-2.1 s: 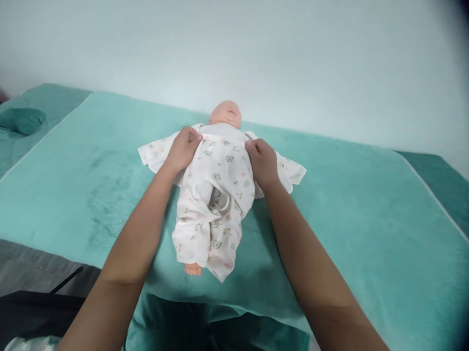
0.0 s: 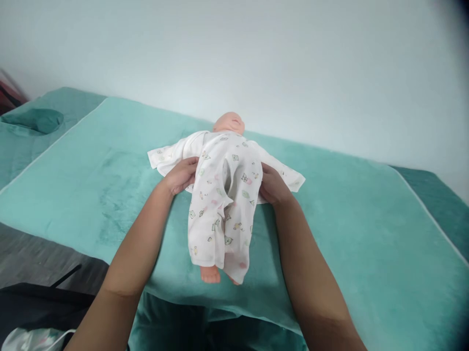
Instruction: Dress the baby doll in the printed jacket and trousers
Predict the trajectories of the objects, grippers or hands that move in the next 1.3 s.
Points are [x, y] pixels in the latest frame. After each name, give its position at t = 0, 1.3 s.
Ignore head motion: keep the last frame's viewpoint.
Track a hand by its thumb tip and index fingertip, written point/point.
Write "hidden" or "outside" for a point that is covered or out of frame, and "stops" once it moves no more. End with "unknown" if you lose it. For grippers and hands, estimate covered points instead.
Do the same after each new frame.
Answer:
left hand: [208, 169]/[208, 164] [215, 179]/[219, 164]

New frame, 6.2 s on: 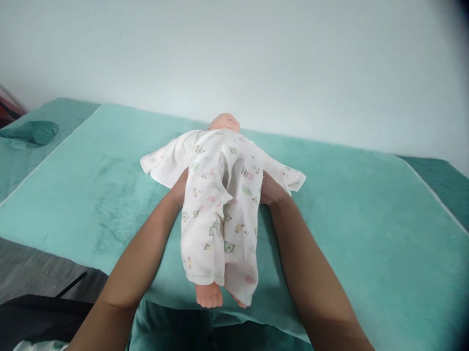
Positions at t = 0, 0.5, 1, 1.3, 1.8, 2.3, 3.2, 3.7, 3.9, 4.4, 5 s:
right hand: [241, 169]/[236, 163] [235, 170]/[235, 159] [243, 162]/[236, 162] [241, 161]/[235, 159] [236, 166]/[237, 154] [236, 169]/[241, 175] [230, 147]/[232, 150] [240, 141]/[237, 139] [249, 152]/[245, 145] [214, 290]/[199, 270] [211, 274]/[203, 268]

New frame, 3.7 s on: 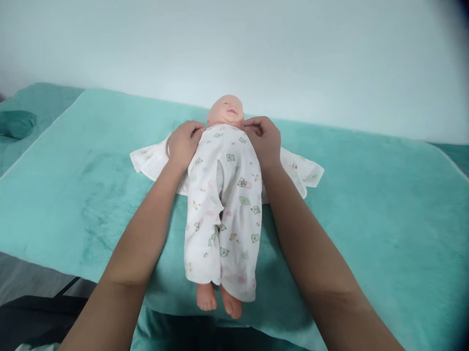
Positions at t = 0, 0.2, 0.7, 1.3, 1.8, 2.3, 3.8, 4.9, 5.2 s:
printed white baby trousers: [224, 206] [221, 204] [219, 216] [219, 215] [220, 225] [219, 219] [215, 208] [231, 217] [227, 215]
left hand: [202, 131]/[204, 133] [192, 141]/[197, 136] [164, 215]/[169, 210] [200, 290]/[201, 271] [194, 299]/[189, 290] [214, 316]/[218, 300] [180, 198]/[185, 192] [211, 223]/[219, 213] [210, 224]/[215, 210]
right hand: [246, 130]/[243, 127] [259, 143]/[253, 135] [218, 312]/[199, 290] [214, 294]/[204, 286] [207, 320]/[203, 321] [241, 301]/[246, 285] [247, 217]/[250, 191] [243, 223]/[232, 207] [235, 207]/[233, 190]

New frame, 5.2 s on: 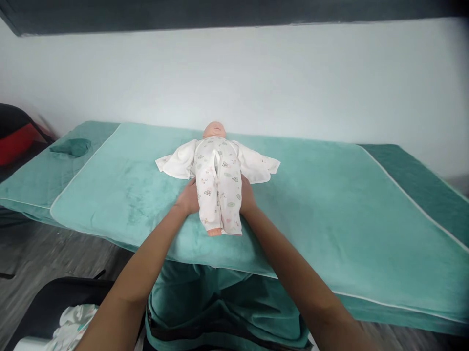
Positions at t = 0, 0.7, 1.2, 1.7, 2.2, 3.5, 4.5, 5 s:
printed white baby trousers: [219, 186] [217, 187] [212, 194] stops
printed white baby jacket: [182, 161] [182, 161] [182, 161] [243, 167] [233, 163] [217, 169] [214, 171] [211, 170]
left hand: [210, 199]/[214, 192] [208, 193]/[210, 189] [185, 184]/[192, 186] [178, 181]/[182, 175] [180, 182]/[183, 176] [179, 177]/[175, 173] [181, 181]/[183, 174] [184, 181]/[187, 176]
right hand: [225, 186]/[224, 177] [223, 198]/[220, 192] [227, 202]/[223, 198] [261, 174]/[267, 172] [234, 156]/[236, 157] [199, 149]/[201, 147] [195, 147]/[189, 150] [192, 151]/[184, 153]

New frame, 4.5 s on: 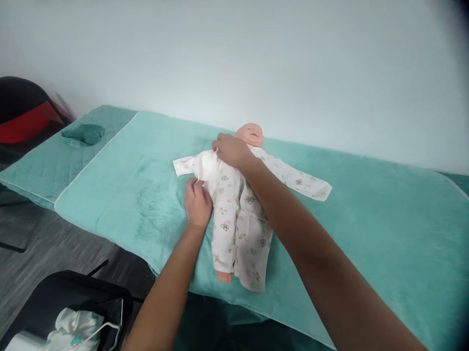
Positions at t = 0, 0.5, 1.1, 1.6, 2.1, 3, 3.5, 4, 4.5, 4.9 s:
printed white baby jacket: [241, 182] [239, 181] [243, 180] [243, 181] [252, 184] stops
left hand: [201, 191]/[204, 182] [206, 192]/[211, 187] [220, 203]/[229, 199] [217, 198]/[211, 184] [238, 204]/[247, 197] [253, 142]/[259, 140] [255, 141]/[257, 144] [258, 140]/[259, 145] [259, 140]/[259, 142] [256, 139]/[257, 137]
right hand: [222, 150]/[214, 152] [219, 155]/[208, 155] [220, 157]/[212, 163] [247, 155]/[238, 156] [256, 158]/[263, 150] [267, 144]/[263, 146] [266, 144]/[261, 143] [261, 147]/[259, 146] [259, 148]/[253, 150] [260, 148]/[254, 148]

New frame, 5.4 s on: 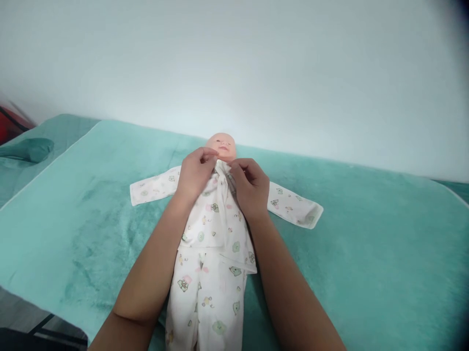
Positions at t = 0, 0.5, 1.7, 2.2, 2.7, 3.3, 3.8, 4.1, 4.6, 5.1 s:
left hand: [217, 159]/[219, 155] [219, 160]/[224, 161] [214, 182]/[220, 181] [215, 178]/[214, 181] [219, 182]/[218, 184] [216, 177]/[214, 177] [216, 178]/[216, 177] [217, 177]/[215, 175] [214, 182]/[215, 171] [212, 179]/[215, 174]
right hand: [236, 164]/[231, 171] [223, 171]/[221, 173] [221, 191]/[230, 187] [218, 189]/[226, 194] [224, 179]/[228, 181] [218, 180]/[222, 181] [218, 183]/[219, 180] [219, 180]/[218, 181] [214, 188]/[217, 180] [217, 181]/[222, 179]

